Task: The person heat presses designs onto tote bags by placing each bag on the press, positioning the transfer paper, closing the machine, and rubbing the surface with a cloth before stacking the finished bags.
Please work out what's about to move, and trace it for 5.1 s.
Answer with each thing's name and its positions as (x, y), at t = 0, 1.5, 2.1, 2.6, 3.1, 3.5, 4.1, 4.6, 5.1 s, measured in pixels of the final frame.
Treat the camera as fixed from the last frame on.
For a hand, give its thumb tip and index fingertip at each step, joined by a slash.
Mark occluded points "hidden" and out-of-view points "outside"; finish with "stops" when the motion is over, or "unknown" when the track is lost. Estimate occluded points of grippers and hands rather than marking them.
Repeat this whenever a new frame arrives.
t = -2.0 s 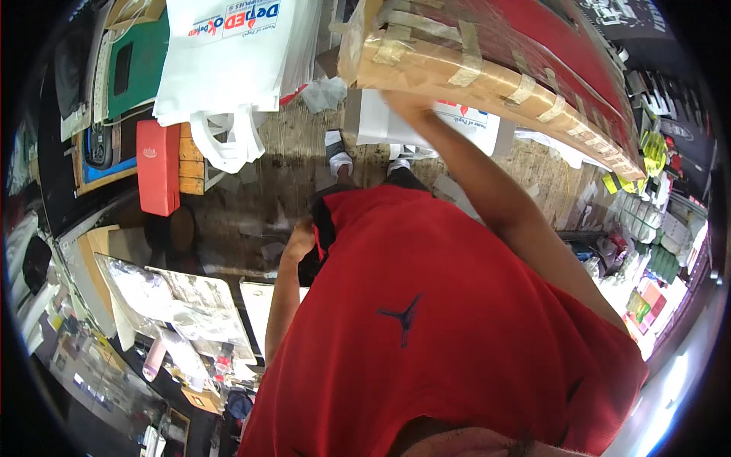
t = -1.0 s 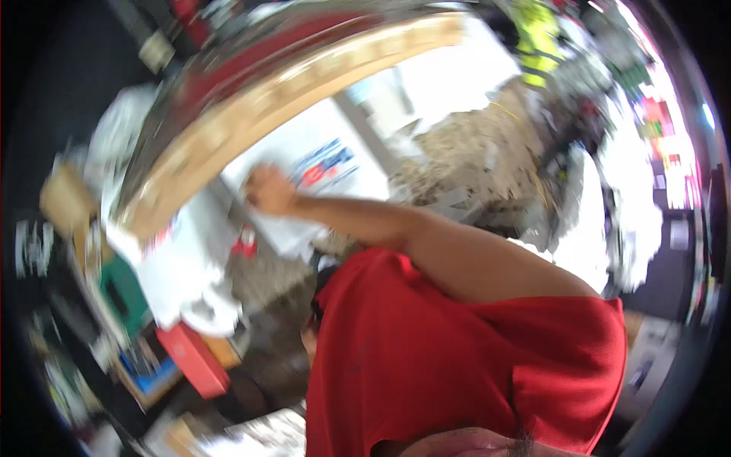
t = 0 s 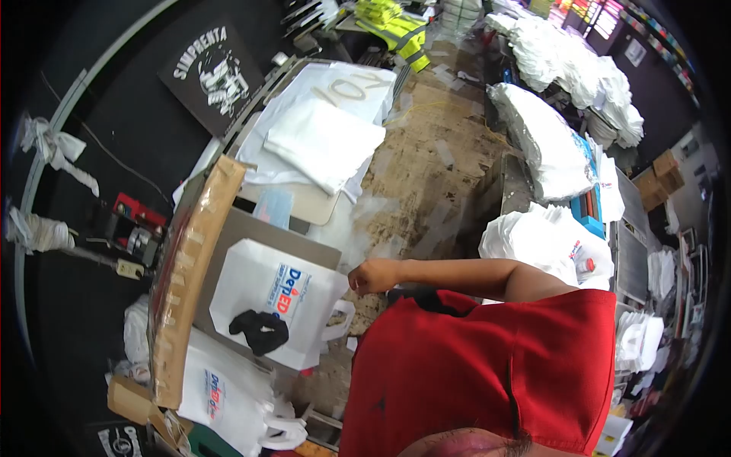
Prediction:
left hand: (339, 387)/(340, 383) (489, 178)/(482, 166) (410, 159)/(410, 161) (411, 197)/(411, 199) (407, 247)/(404, 243) (299, 328)/(295, 326) (268, 354)/(261, 346) (276, 357)/(275, 350) (278, 356)/(275, 351)

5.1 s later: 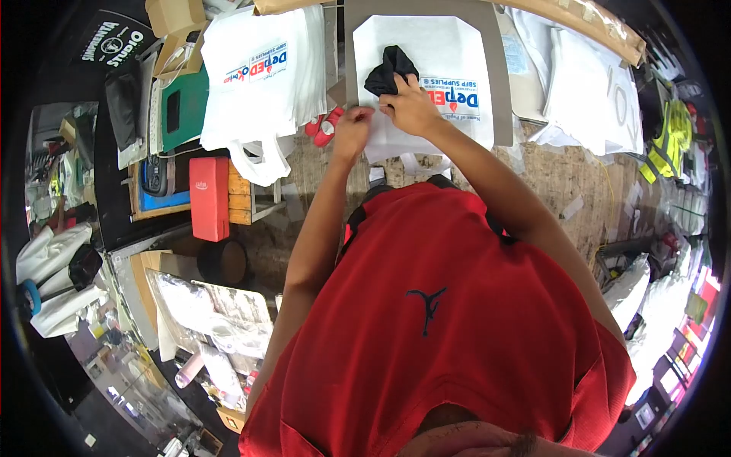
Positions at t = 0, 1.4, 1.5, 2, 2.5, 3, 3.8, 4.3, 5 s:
white tote bag with printed logo: (425, 82) (425, 82) (425, 82) (425, 82) (417, 89) (382, 80) (263, 68) (259, 73) (259, 73)
black cloth: (391, 72) (561, 213) (555, 221) (536, 91) (534, 82) stops
left hand: (368, 114)/(371, 108) (469, 96)/(450, 59) (503, 109)/(488, 72) (367, 98)/(333, 82) (376, 155)/(374, 150) (325, 124)/(327, 120) (234, 134)/(236, 140) (364, 89)/(359, 75) (531, 157)/(526, 152)
right hand: (385, 106)/(384, 99) (563, 201)/(563, 204) (553, 213)/(555, 214) (534, 103)/(545, 78) (496, 167)/(491, 164) (400, 149)/(399, 145) (338, 119)/(341, 120) (556, 141)/(554, 144) (581, 122)/(577, 125)

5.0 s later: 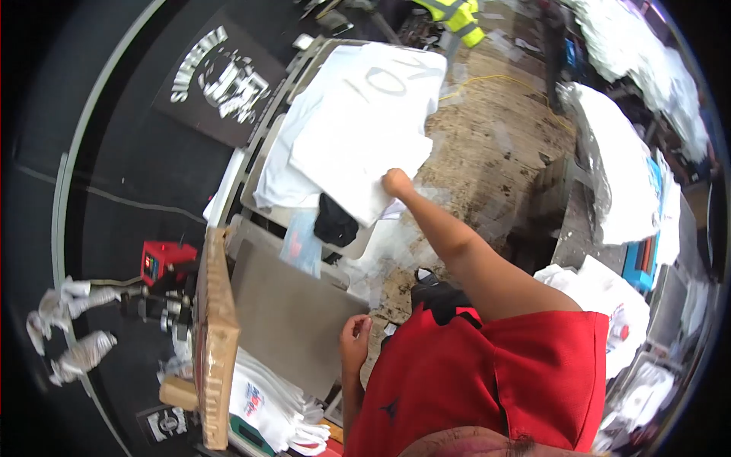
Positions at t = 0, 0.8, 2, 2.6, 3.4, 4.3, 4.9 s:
plain white tote bag: (356, 154) (430, 254) (332, 366) (291, 355) (285, 371) (282, 379) (282, 370)
left hand: (370, 318)/(368, 315) (402, 262)/(405, 250) (335, 378)/(331, 368) (308, 373)/(307, 380) (314, 383)/(314, 386) (313, 383)/(314, 387) (331, 345)/(289, 326)
right hand: (383, 175)/(388, 177) (428, 311)/(426, 311) (385, 326)/(385, 308) (315, 313)/(309, 291) (333, 318)/(333, 311) (333, 319)/(335, 313) (313, 278)/(316, 272)

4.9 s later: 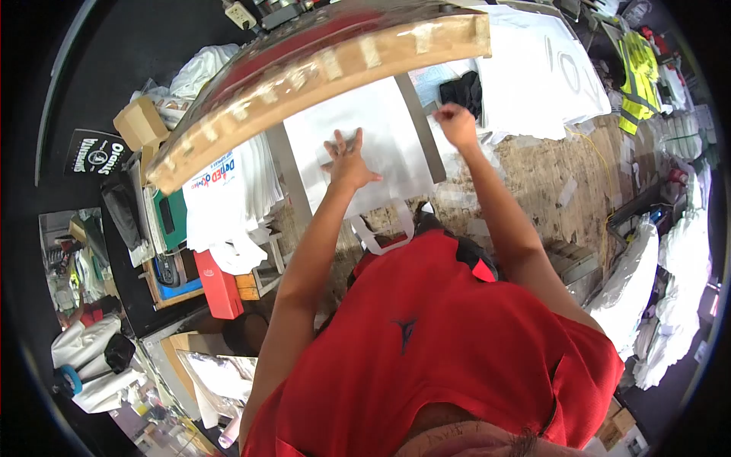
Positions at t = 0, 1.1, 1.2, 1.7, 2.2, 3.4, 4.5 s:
logo transfer sheet: hidden hidden hidden (291, 184) (383, 189) (346, 130) (349, 128)
left hand: (380, 179)/(359, 126) (378, 175)/(351, 123) (379, 176)/(349, 123) (364, 170)/(348, 141) (352, 168)/(331, 143) (365, 171)/(343, 145) (366, 170)/(343, 145)
right hand: (433, 111)/(439, 110) (442, 66)/(442, 63) (416, 84)/(412, 77) (333, 171)/(317, 172) (411, 141)/(402, 141) (383, 106)/(383, 102) (385, 157)/(397, 129)

